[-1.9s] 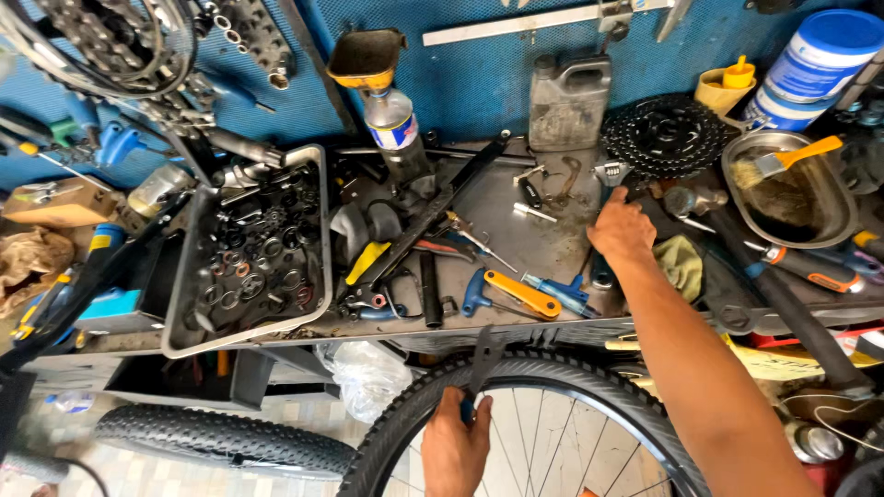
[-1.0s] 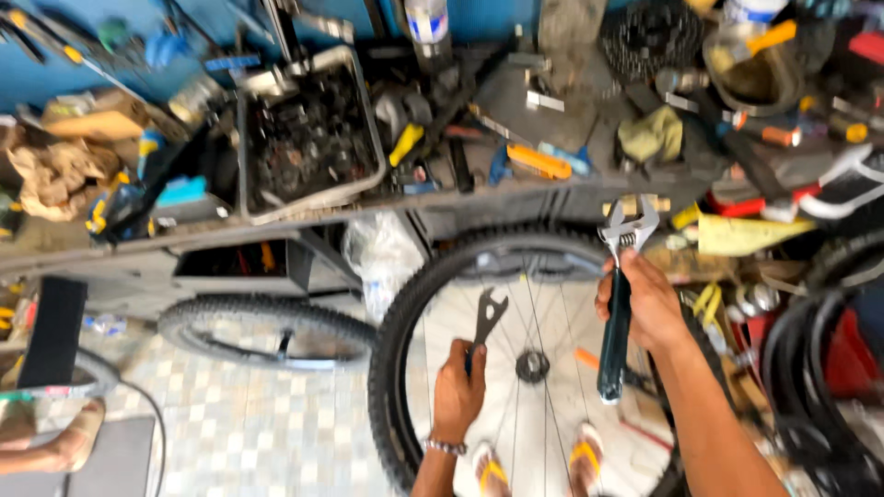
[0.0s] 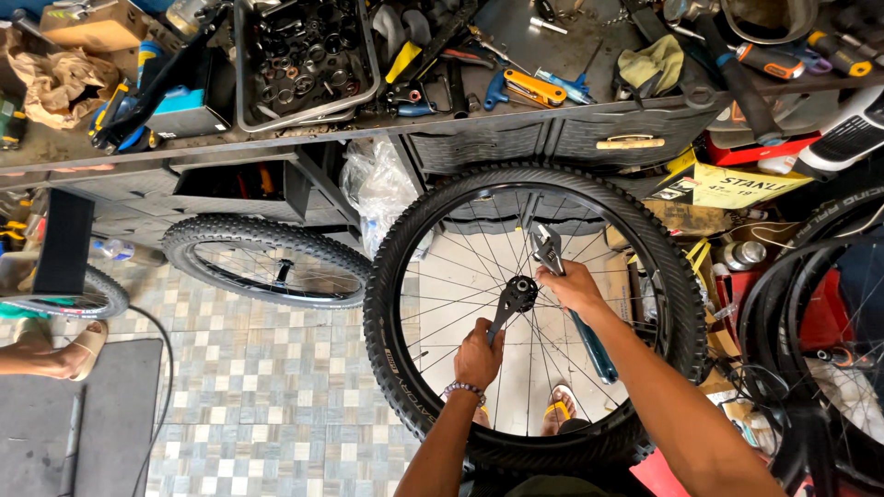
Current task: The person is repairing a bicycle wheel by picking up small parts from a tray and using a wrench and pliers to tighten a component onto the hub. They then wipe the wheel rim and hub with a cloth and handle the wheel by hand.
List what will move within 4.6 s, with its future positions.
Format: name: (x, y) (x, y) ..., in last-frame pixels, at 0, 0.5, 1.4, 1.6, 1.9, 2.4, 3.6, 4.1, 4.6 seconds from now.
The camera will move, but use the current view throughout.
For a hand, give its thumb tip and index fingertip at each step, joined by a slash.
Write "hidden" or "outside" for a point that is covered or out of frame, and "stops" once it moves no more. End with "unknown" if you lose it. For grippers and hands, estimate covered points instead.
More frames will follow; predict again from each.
adjustable wrench with dark handle: (572, 304) (561, 301) (577, 302) (593, 310) (609, 312) (602, 311) stops
left hand: (502, 333)/(489, 330) (511, 336)/(503, 331) (502, 328)/(504, 336) (485, 313)/(481, 321) stops
right hand: (541, 277)/(539, 278) (528, 282)/(529, 279) (547, 260)/(543, 282) (555, 278)/(553, 294) (547, 294)/(565, 313) (539, 293)/(554, 315) (541, 290)/(546, 309) (536, 295)/(560, 315) (535, 295)/(553, 314)

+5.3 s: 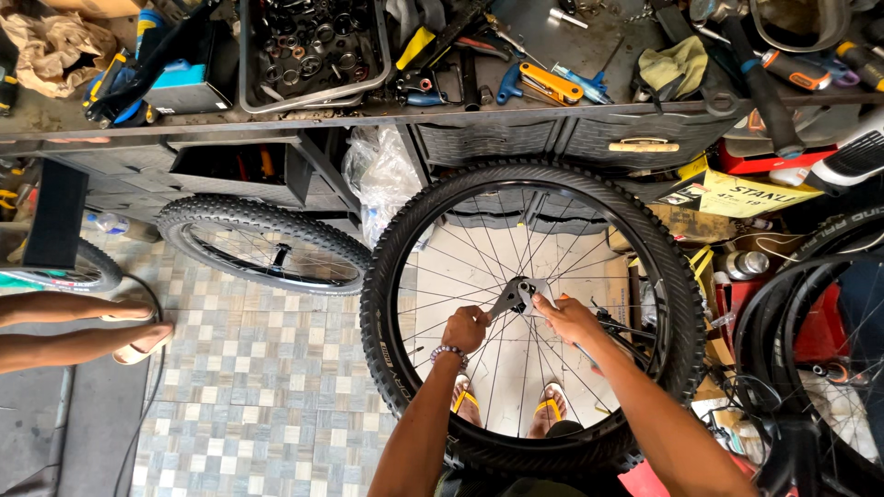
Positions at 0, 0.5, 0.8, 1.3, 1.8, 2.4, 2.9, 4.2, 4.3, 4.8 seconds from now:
flat cone wrench with blue handle: (499, 306) (496, 307) (495, 308) (498, 307) (497, 308) (493, 303) (465, 272) (564, 219) (563, 211) (492, 183)
adjustable wrench with dark handle: (573, 335) (572, 362) (571, 360) (556, 364) (543, 366) (535, 360) (618, 338) (669, 41) (678, 33) (679, 37)
left hand: (489, 314)/(484, 322) (486, 317)/(479, 324) (491, 320)/(478, 322) (493, 317)/(481, 323) (495, 318)/(482, 324) (495, 318)/(480, 324) (466, 285)/(454, 294) (565, 244)/(553, 253) (563, 242)/(552, 243) (501, 218)/(502, 195)
right hand: (534, 294)/(553, 325) (551, 346)/(546, 352) (575, 362)/(558, 372) (554, 366)/(546, 383) (538, 370)/(533, 388) (532, 369)/(528, 386) (611, 349)/(605, 361) (689, 62)/(689, 31) (683, 50)/(690, 21) (496, 177)/(489, 183)

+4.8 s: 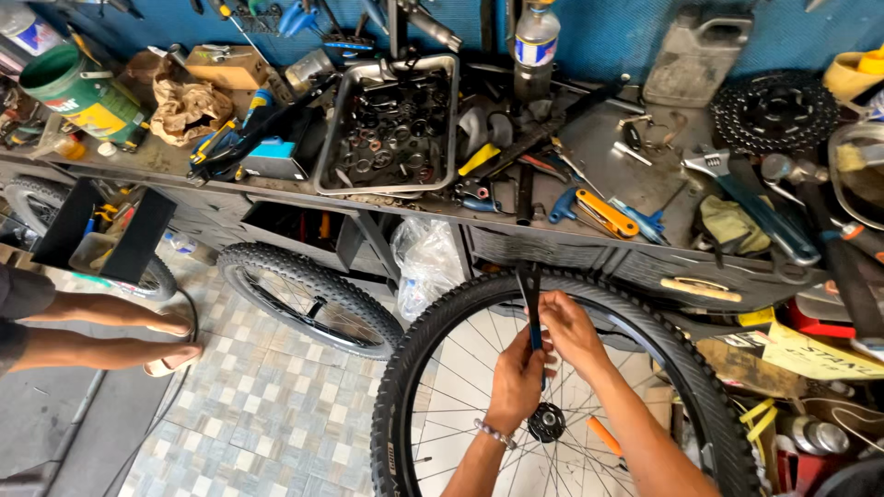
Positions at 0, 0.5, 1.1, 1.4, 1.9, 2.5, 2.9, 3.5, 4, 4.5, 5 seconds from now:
flat cone wrench with blue handle: (533, 315) (526, 200) (551, 203) (544, 197) (546, 217) stops
bright yellow and gray cloth: (482, 142) (482, 142) (482, 142) (482, 142) (482, 142) (489, 142) (527, 75) (508, 138) (497, 172) stops
dirty olive-yellow and gray cloth: hidden hidden hidden hidden hidden hidden hidden hidden (491, 142) (445, 360) (461, 355)
left hand: (537, 351)/(542, 326) (482, 303)/(479, 290) (459, 312)/(466, 343) (442, 306)/(457, 350) (455, 330)/(451, 294) (464, 328)/(476, 301) (444, 318)/(460, 303) (440, 319)/(452, 309) (442, 302)/(452, 293) (442, 323)/(468, 315) (493, 346)/(492, 326)
right hand: (539, 306)/(532, 309) (520, 216)/(520, 212) (557, 213)/(566, 203) (549, 212)/(558, 198) (534, 153)/(538, 126) (482, 157)/(493, 129) (558, 46)/(562, 48) (467, 168)/(474, 139) (520, 87)/(514, 93) (416, 350)/(413, 326) (478, 442)/(488, 350)

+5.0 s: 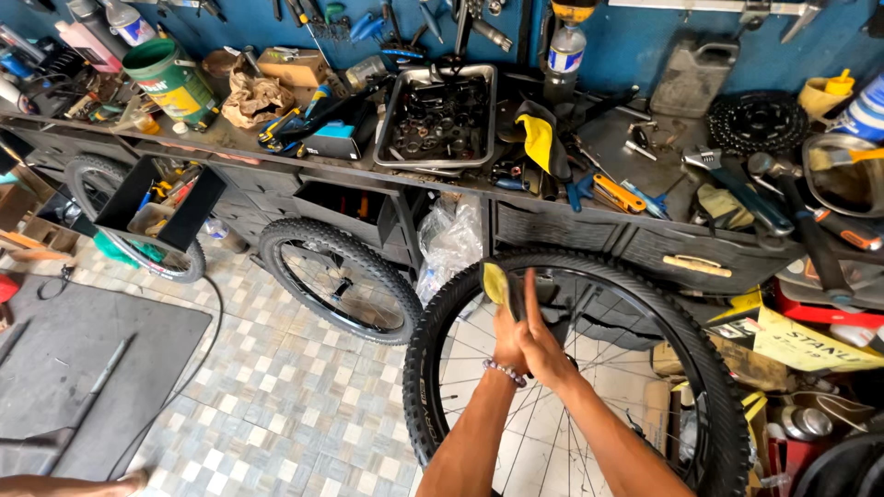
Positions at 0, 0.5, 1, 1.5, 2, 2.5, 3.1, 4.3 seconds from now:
bright yellow and gray cloth: (539, 141) (539, 141) (539, 141) (539, 141) (539, 141) (539, 141) (539, 141) (398, 100)
dirty olive-yellow and gray cloth: (503, 289) (520, 292) (519, 288) (549, 310) (571, 309) (583, 326) (635, 311) (540, 283)
left hand: (525, 294)/(524, 282) (523, 282)/(526, 282) (519, 277)/(532, 294) (533, 276)/(550, 291) (573, 282)/(591, 295) (577, 313)/(579, 316) (582, 207)/(580, 209) (372, 62)/(373, 42)
right hand: (529, 327)/(532, 272) (608, 283)/(525, 280) (597, 301)/(544, 309) (548, 328)/(546, 311) (553, 277)/(555, 290) (638, 262)/(607, 288) (634, 303)/(655, 297) (525, 258)/(532, 243)

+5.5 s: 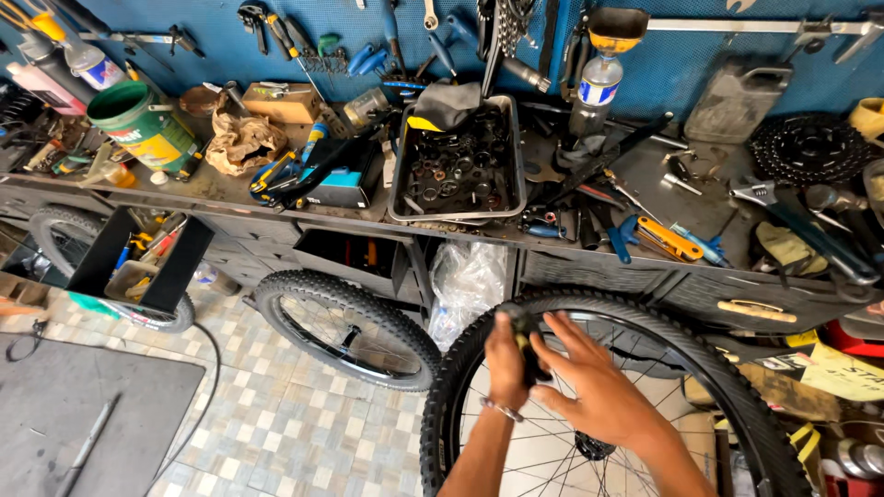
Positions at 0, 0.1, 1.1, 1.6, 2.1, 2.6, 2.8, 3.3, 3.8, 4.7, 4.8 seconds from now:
black bicycle wheel with knobby tire: (594, 442) (594, 442) (594, 442) (604, 458) (586, 453) (596, 458) (557, 458) outside (360, 428) (351, 365) (346, 366)
dirty olive-yellow and gray cloth: (524, 341) (534, 337) (559, 188) (547, 185) stops
left hand: (503, 316)/(532, 324) (509, 321)/(541, 321) (562, 227)/(559, 223) (476, 352)/(468, 369) (440, 461)/(409, 481) outside outside outside outside outside outside
right hand: (539, 394)/(542, 331) (528, 388)/(545, 303) (742, 426)/(666, 382) (692, 402)/(664, 388) (602, 483)/(628, 466) (606, 486)/(633, 496) (575, 483)/(602, 492) (439, 491)/outside (385, 412)/(405, 429) (368, 356)/(387, 372) (360, 357)/(385, 372)

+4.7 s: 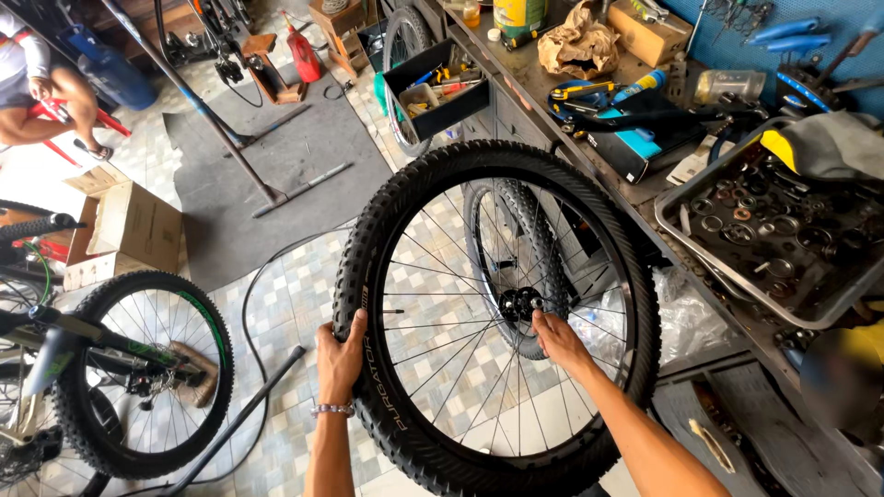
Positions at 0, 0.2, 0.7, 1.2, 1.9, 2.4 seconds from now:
black bicycle wheel with knobby tire: (519, 305) (514, 301) (511, 284) (510, 291) stops
left hand: (363, 313)/(333, 327) (352, 305)/(325, 320) (366, 297)/(330, 280) (366, 302)/(332, 290) stops
right hand: (536, 311)/(536, 336) (530, 307)/(534, 334) (535, 297)/(551, 299) (544, 293)/(541, 282) (545, 291)/(535, 282) (532, 286)/(550, 284)

